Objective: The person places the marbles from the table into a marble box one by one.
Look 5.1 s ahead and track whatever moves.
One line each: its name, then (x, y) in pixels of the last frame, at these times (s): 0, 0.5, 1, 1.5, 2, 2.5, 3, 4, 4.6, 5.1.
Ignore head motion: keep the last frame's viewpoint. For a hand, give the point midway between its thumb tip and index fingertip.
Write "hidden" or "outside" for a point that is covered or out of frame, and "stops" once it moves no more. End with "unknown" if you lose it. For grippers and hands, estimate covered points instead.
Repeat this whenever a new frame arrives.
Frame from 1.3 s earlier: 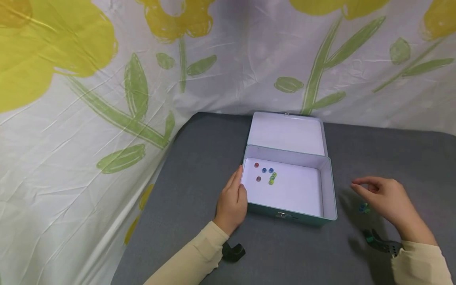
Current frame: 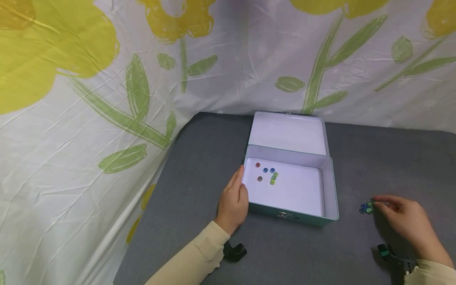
yellow-green glass marble: (373, 203) (374, 202) (375, 197) (364, 185) (348, 175) (335, 161) (311, 155) (275, 157) (270, 165) (271, 170)
right hand: (370, 199) (370, 201) (368, 195) (357, 183) (342, 174) (327, 163) (305, 160) (270, 159) (266, 168) (266, 173)

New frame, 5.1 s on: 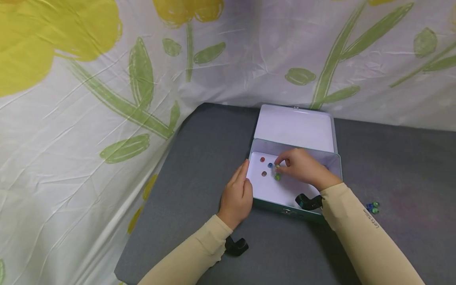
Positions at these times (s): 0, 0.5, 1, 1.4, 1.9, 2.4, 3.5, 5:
right hand: (271, 168) (272, 168) (272, 167) (273, 165) (275, 162) (292, 159) (338, 172) (363, 202)

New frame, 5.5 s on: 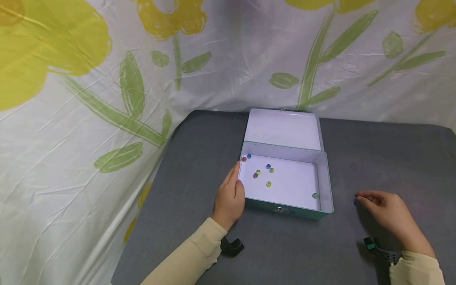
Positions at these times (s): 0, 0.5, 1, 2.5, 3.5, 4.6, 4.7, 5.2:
blue glass marble: (357, 196) (357, 195) (358, 195) (323, 156) (274, 139) (263, 164) (263, 166) (263, 169)
right hand: (352, 196) (353, 196) (353, 195) (319, 158) (269, 143) (258, 166) stops

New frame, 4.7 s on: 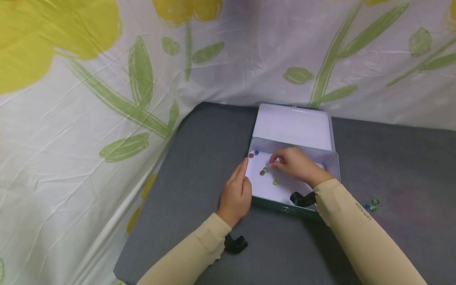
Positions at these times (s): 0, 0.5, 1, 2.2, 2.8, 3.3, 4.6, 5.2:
right hand: (266, 165) (267, 166) (266, 163) (276, 155) (294, 154) (310, 157) (351, 173) (362, 186)

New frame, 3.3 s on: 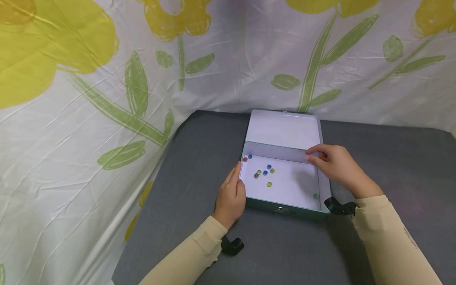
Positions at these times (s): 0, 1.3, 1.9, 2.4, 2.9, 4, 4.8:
green glass marble: (364, 198) (364, 198) (364, 198) (364, 198) (365, 199) (359, 180) (344, 167)
right hand: (300, 157) (340, 172) (351, 184) (360, 196) (360, 196) (353, 179) (340, 167)

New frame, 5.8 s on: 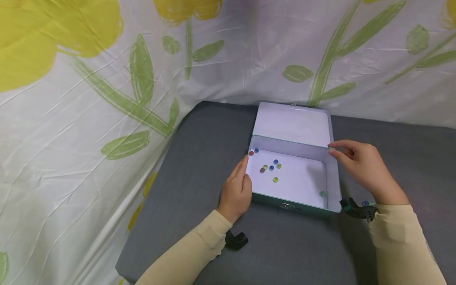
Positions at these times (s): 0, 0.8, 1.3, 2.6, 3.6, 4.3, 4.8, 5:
green glass marble: (330, 148) (301, 141) (283, 142) (267, 161) (258, 156) stops
right hand: (324, 149) (296, 145) (278, 145) (265, 163) (265, 162) (266, 159) (269, 156) (272, 155)

